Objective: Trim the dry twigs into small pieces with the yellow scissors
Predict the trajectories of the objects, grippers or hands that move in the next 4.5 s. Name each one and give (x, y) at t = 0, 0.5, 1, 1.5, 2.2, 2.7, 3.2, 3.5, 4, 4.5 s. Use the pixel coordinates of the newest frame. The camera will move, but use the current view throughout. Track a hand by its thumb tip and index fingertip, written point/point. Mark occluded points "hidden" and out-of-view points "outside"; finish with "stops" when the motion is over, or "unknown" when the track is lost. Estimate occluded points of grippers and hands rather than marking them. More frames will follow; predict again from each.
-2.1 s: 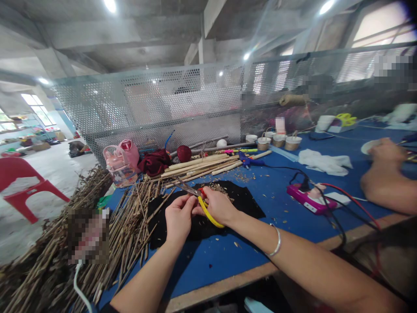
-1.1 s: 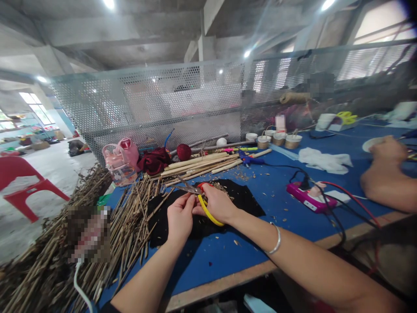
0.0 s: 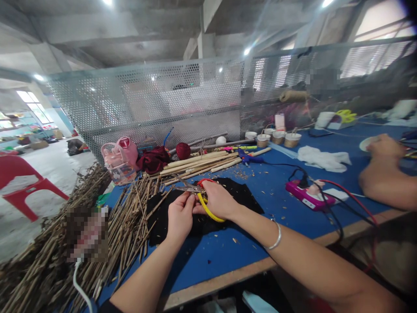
left hand: (195, 195)/(198, 191) (193, 194)/(196, 193) (192, 193)/(193, 193) (193, 194)/(193, 194) (193, 194)/(192, 192) (193, 194)/(193, 192) (191, 194)/(192, 196) (191, 194)/(192, 197) (192, 192)/(193, 194) (192, 193)/(195, 194)

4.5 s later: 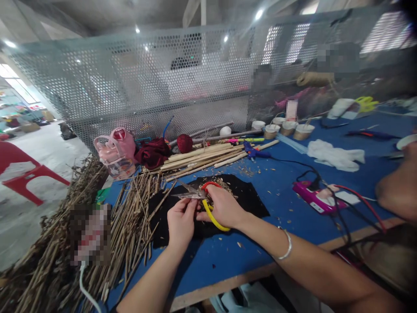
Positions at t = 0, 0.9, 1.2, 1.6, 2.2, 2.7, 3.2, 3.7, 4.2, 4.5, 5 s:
left hand: (197, 199)/(200, 199) (198, 199)/(195, 201) (194, 197)/(193, 198) (197, 198)/(196, 199) (195, 198)/(194, 197) (196, 198)/(195, 198) (192, 197)/(194, 196) (194, 197)/(195, 195) (195, 199)/(199, 199) (195, 198)/(198, 198) (192, 197)/(191, 200)

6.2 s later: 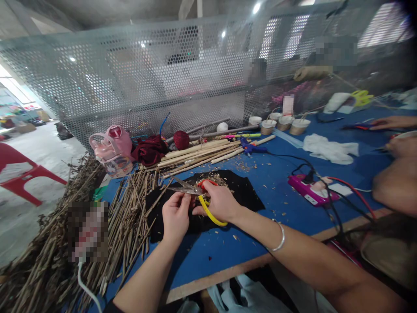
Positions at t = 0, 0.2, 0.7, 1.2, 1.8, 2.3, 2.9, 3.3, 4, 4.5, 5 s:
yellow and red scissors: (201, 194) (201, 194) (200, 195) (200, 195) (199, 195) (200, 197) (213, 194) (239, 207) (242, 206) (242, 206) (224, 178)
long dry twig: hidden hidden hidden hidden hidden hidden hidden hidden hidden (129, 203) (189, 214)
left hand: (190, 193)/(193, 195) (189, 193)/(192, 195) (188, 194)/(192, 196) (188, 194)/(192, 193) (185, 193)/(189, 200) (184, 194)/(190, 197) (181, 192)/(185, 199) (191, 210)/(190, 197) (144, 224)/(143, 226) (130, 195)/(136, 197) (187, 172)/(187, 179)
right hand: (193, 211)/(203, 193) (193, 210)/(203, 196) (193, 214)/(200, 195) (193, 216)/(199, 196) (192, 212)/(202, 199) (193, 219)/(201, 199) (207, 208)/(219, 200) (237, 214)/(247, 212) (239, 214)/(248, 212) (239, 215)/(247, 211) (217, 191)/(225, 187)

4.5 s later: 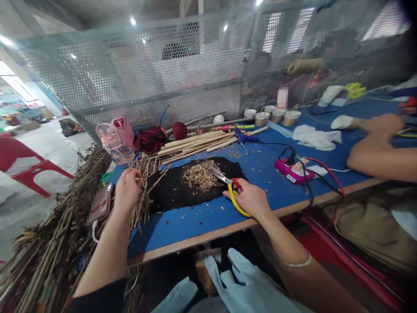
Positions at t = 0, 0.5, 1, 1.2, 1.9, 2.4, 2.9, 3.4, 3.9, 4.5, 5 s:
yellow and red scissors: (231, 184) (214, 158) (194, 167) (193, 169) (193, 170) (192, 170) (192, 171) (193, 171) (193, 170) stops
long dry twig: (134, 177) (183, 185) (187, 188) (188, 191) (190, 191) (191, 192) (191, 191) (191, 190) (191, 193) (187, 186) (191, 189)
left hand: (135, 171)/(139, 173) (182, 152)/(182, 157) (182, 165)/(184, 167) (184, 170)/(183, 173) (184, 171)/(183, 174) (183, 170)/(185, 173) (184, 172)/(186, 173) (183, 172)/(186, 171) (182, 170)/(186, 171) (187, 171)/(190, 171) (189, 173)/(193, 174)
right hand: (228, 191)/(235, 189) (208, 168)/(215, 165) (188, 180)/(195, 173) (185, 184)/(189, 171) (186, 183)/(194, 175) (186, 189)/(191, 172) (185, 192)/(188, 172) (186, 187)/(191, 176) (187, 190)/(191, 173) (187, 183)/(193, 169) (188, 183)/(192, 173)

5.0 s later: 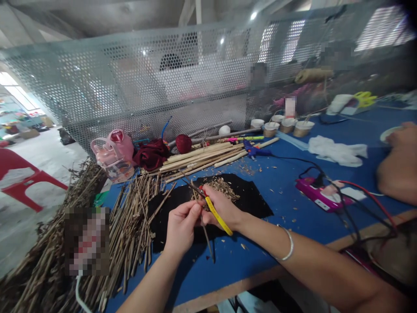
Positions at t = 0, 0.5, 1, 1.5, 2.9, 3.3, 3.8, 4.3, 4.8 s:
left hand: (200, 206)/(205, 204) (196, 203)/(197, 201) (198, 203)/(195, 204) (194, 202)/(194, 201) (196, 202)/(190, 206) (195, 202)/(190, 206) (190, 200)/(191, 202) (198, 202)/(197, 199) (199, 204)/(198, 203)
right hand: (201, 223)/(202, 201) (195, 219)/(204, 199) (194, 220)/(204, 200) (195, 215)/(202, 202) (193, 226)/(202, 201) (193, 228)/(200, 205) (194, 222)/(201, 200) (195, 214)/(203, 199) (196, 222)/(205, 200)

